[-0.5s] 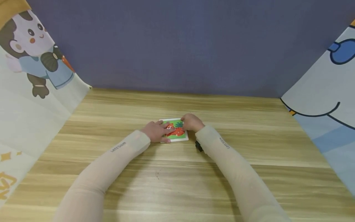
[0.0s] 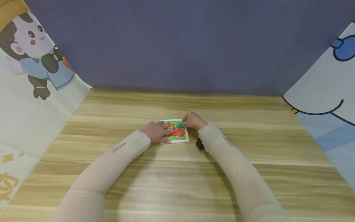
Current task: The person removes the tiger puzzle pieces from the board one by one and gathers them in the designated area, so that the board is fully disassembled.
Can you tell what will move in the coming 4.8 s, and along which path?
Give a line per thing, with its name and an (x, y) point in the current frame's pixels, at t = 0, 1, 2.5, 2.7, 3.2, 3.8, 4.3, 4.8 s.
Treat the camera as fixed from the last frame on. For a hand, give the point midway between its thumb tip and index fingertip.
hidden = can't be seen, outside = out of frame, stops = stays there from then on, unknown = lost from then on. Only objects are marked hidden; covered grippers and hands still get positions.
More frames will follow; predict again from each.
green leaf puzzle piece: (180, 124) (180, 123) (200, 116) (202, 115) (208, 118) (215, 117) (216, 118) (216, 121)
right hand: (185, 124) (183, 121) (202, 115) (205, 114) (211, 116) (219, 114) (220, 116) (221, 117)

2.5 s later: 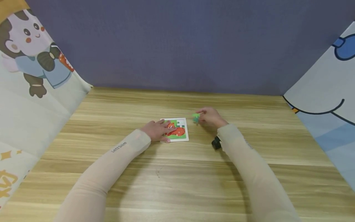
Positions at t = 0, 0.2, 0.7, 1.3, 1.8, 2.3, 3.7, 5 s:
green leaf puzzle piece: (196, 118) (199, 117) (205, 120) (211, 119) (213, 120) (213, 123) (214, 126) hidden
right hand: (199, 116) (202, 116) (208, 118) (216, 116) (217, 117) (218, 119) (219, 124) (206, 123)

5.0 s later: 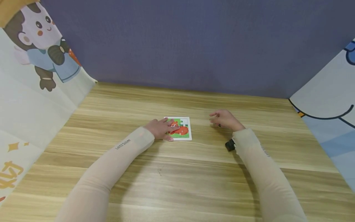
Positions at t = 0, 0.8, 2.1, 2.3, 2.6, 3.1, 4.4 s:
orange tiger-back puzzle piece: (184, 128) (184, 128) (184, 128) (184, 128) (184, 128) (184, 128) (184, 136)
right hand: (212, 118) (208, 121) (192, 128) (191, 129) (189, 129) (188, 131) (189, 137)

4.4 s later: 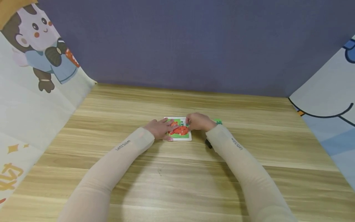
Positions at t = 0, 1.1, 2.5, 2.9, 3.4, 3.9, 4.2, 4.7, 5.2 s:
orange tiger-back puzzle piece: (184, 128) (185, 127) (201, 127) (206, 128) (210, 126) (214, 126) (217, 127) (220, 129) (219, 130)
right hand: (190, 128) (191, 126) (207, 126) (211, 127) (215, 125) (220, 125) (222, 125) (226, 127) (224, 128)

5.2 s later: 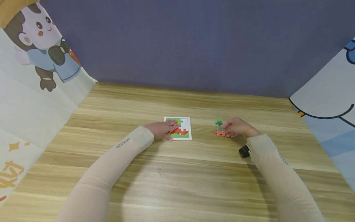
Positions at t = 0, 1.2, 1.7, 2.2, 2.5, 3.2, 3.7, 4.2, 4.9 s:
right hand: (226, 131) (226, 132) (226, 132) (220, 129) (213, 131) (191, 133) (189, 135) (188, 136) (188, 128)

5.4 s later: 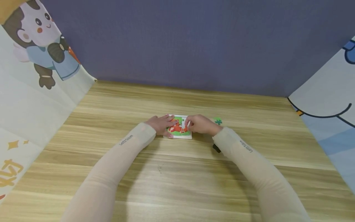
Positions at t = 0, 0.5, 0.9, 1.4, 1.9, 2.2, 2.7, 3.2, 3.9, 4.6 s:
orange and green corner puzzle piece: (186, 131) (192, 129) (200, 129) (214, 131) (222, 137) (225, 141) (230, 144) (229, 146) (226, 146) (223, 142)
right hand: (188, 129) (193, 125) (202, 125) (217, 127) (225, 133) (229, 137) (234, 141) (233, 143) (230, 143) (225, 138)

